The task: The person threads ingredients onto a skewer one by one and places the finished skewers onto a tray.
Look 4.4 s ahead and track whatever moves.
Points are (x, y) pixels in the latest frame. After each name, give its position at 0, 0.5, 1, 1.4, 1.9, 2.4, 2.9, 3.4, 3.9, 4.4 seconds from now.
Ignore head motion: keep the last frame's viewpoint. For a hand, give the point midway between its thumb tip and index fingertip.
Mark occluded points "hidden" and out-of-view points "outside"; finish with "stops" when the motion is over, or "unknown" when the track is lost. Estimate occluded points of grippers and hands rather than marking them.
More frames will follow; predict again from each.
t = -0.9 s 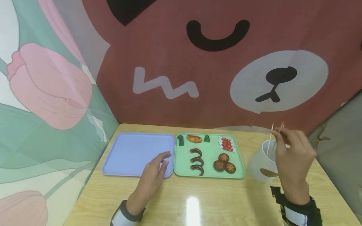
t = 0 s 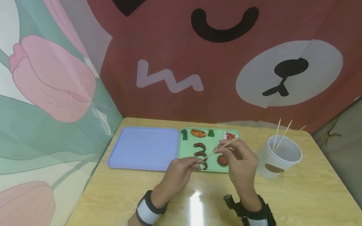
wooden skewer: (215, 151) (195, 127) (197, 132) (200, 142) (201, 147) stops
toy octopus tentacle: (204, 164) (198, 162) (202, 153) (229, 134) (227, 136) (227, 136) (228, 136) (228, 137) (228, 137) (221, 140)
left hand: (203, 164) (187, 151) (183, 152) (180, 156) (180, 157) (179, 157) (179, 157) (179, 157) (179, 157) (182, 158)
right hand: (220, 146) (199, 161) (205, 154) (232, 134) (231, 135) (230, 135) (231, 135) (230, 135) (230, 135) (223, 140)

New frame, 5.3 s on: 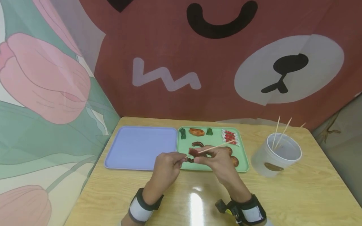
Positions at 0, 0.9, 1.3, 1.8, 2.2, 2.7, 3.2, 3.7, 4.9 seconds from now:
wooden skewer: (209, 149) (195, 137) (196, 138) (195, 138) (194, 140) stops
toy octopus tentacle: (193, 154) (182, 146) (182, 148) (181, 147) (180, 148) (179, 149) (179, 148) (179, 149) (182, 150)
toy octopus tentacle: hidden (198, 153) (196, 155) (205, 137) (214, 130) (215, 131) (215, 132) (214, 133) (192, 143)
left hand: (185, 158) (175, 151) (175, 152) (174, 153) (173, 154) (172, 153) (171, 154) (172, 154) (175, 154)
right hand: (199, 154) (201, 154) (197, 155) (206, 133) (216, 129) (217, 129) (216, 129) (216, 130) (194, 143)

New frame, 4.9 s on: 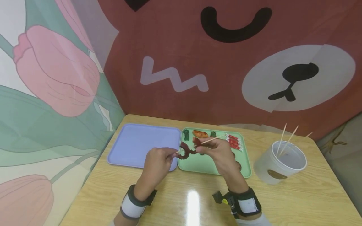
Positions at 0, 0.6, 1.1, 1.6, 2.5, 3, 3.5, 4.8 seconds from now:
wooden skewer: (200, 144) (190, 133) (190, 135) (190, 136) (192, 138) (192, 140) (193, 143) (189, 142)
toy octopus tentacle: (186, 150) (178, 142) (177, 144) (177, 144) (179, 146) stops
toy octopus tentacle: (197, 144) (189, 136) (188, 137) (188, 138) (190, 140) stops
toy octopus tentacle: (200, 147) (200, 147) (195, 145) (199, 138) (215, 130) (212, 133) (204, 137) (198, 139)
left hand: (179, 154) (170, 148) stops
right hand: (199, 145) (199, 147) (198, 148) (201, 134) (218, 127) (216, 130) (208, 136) (203, 136)

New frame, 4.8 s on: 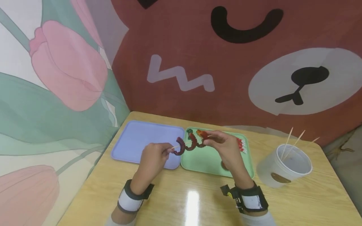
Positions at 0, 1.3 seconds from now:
wooden skewer: (193, 141) (130, 139)
toy octopus tentacle: (182, 146) (130, 141)
toy octopus tentacle: (193, 141) (134, 133)
toy octopus tentacle: (204, 138) (138, 128)
left hand: (174, 149) (125, 148)
right hand: (208, 136) (239, 147)

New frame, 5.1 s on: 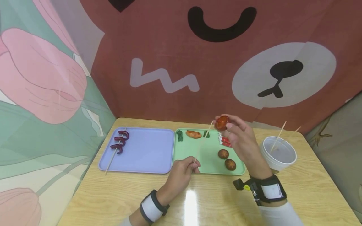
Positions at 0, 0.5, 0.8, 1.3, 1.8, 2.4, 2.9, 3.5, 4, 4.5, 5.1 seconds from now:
wooden skewer: (204, 141) (207, 143) (207, 143) (208, 145) (207, 142) (202, 137) (197, 125) (194, 125) (193, 128) (195, 132) (205, 142)
brown toy mushroom: (222, 123) (223, 121) (223, 121) (223, 122) (218, 126) (209, 130) (192, 145) (190, 144) (189, 147) (191, 149) (198, 158)
brown toy mushroom: (230, 164) (230, 164) (230, 164) (230, 164) (230, 164) (230, 164) (230, 164) (230, 164) (228, 162) (230, 150) (225, 128)
left hand: (201, 166) (202, 168) (202, 169) (204, 171) (203, 170) (196, 167) (192, 159) (190, 156) (189, 158) (190, 161) (197, 169)
right hand: (226, 120) (227, 119) (227, 120) (226, 123) (222, 128) (212, 132) unknown

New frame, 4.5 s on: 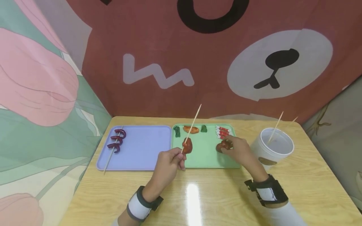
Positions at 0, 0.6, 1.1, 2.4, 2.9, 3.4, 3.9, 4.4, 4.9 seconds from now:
wooden skewer: (191, 128) (201, 138) (204, 141) (201, 130) (196, 131) (192, 132) (192, 134) (200, 140) (200, 140)
brown toy mushroom: (187, 146) (195, 154) (197, 157) (196, 147) (190, 148) (186, 149) (186, 150) (191, 155) (193, 154)
brown toy mushroom: (227, 144) (220, 123) (220, 119) (201, 134) (196, 136) (191, 137) (191, 139) (198, 144) (200, 143)
brown toy mushroom: (220, 148) (220, 148) (220, 148) (220, 148) (220, 148) (218, 148) (219, 130) (223, 116) (216, 120)
left hand: (186, 158) (194, 166) (195, 169) (194, 161) (189, 160) (184, 160) (184, 161) (189, 166) (190, 165)
right hand: (223, 145) (223, 124) (222, 121) (203, 135) (212, 135) (218, 151) (217, 130) (224, 115) (217, 119)

